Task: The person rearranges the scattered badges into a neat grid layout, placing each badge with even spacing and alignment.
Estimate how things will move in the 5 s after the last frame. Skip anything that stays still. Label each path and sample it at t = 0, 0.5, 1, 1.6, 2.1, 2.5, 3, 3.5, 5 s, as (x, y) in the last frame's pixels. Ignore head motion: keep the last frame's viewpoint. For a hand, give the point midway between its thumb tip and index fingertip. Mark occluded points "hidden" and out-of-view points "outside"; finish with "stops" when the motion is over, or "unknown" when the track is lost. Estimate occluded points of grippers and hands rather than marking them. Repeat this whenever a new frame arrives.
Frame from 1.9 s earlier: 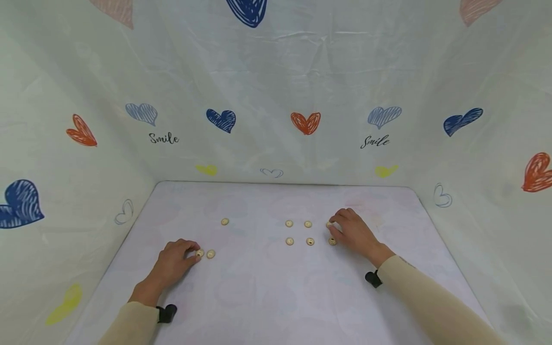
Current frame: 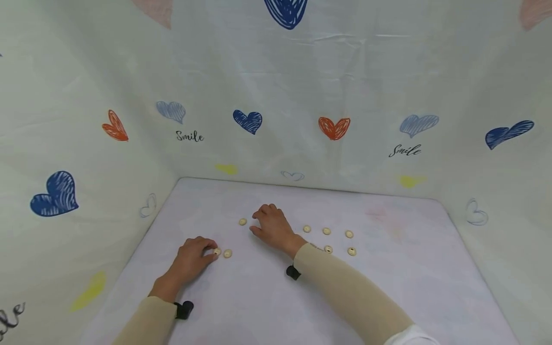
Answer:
small round gold badge: (242, 221) (243, 221) (242, 221) (241, 223) (243, 224) (244, 226) (253, 231) (290, 234) (309, 268)
right hand: (249, 224) (240, 222) (237, 223) (238, 225) (241, 226) (242, 227) (251, 234) (287, 236) (306, 272)

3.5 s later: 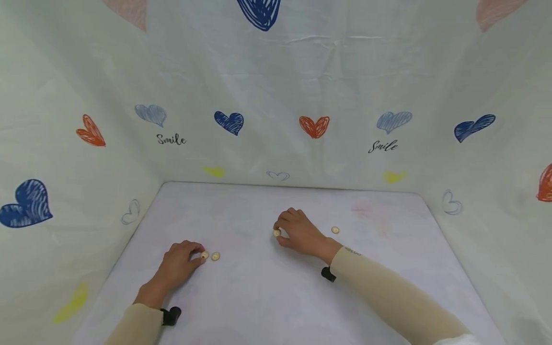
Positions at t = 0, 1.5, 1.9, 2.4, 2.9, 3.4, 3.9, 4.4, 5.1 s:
small round gold badge: (277, 233) (296, 265) (297, 264) (297, 263) (296, 263) (296, 263) (296, 263) hidden hidden
right hand: (274, 235) (293, 269) (293, 266) (294, 267) (293, 266) (293, 268) (293, 265) (291, 258) (262, 244)

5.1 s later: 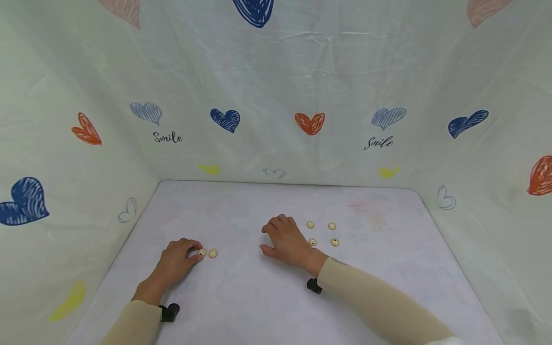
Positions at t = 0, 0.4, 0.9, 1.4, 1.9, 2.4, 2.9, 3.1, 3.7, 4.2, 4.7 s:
small round gold badge: (213, 253) (213, 253) (213, 253) (213, 253) (212, 253) (212, 254) (219, 252) (222, 251) (245, 246) (269, 241) (296, 239)
right hand: (260, 240) (239, 241) (223, 244) (211, 252) (209, 257) (209, 256) (218, 253) (222, 252) (245, 245) (268, 242) (296, 241)

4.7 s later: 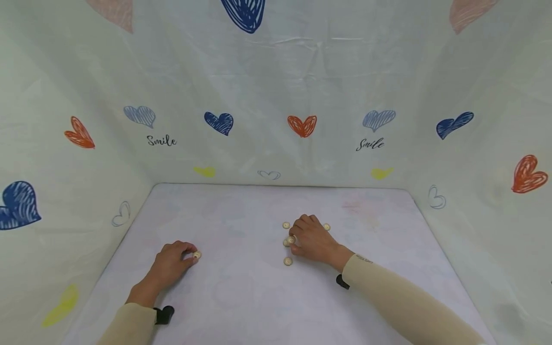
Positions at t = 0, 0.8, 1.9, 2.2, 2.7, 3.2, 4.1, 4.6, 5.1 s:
small round gold badge: (291, 240) (312, 255) (312, 260) stops
right hand: (290, 242) (311, 256) (310, 263) stops

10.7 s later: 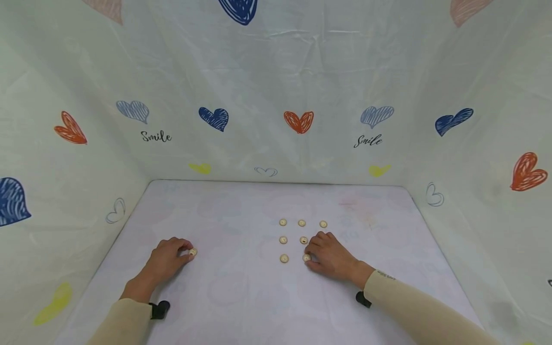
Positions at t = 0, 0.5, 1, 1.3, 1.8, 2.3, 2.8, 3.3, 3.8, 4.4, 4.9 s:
right hand: (304, 261) (304, 261) (304, 261) (304, 261) (305, 261) (304, 261) (304, 261) (305, 262) (321, 248) (325, 243) (325, 243)

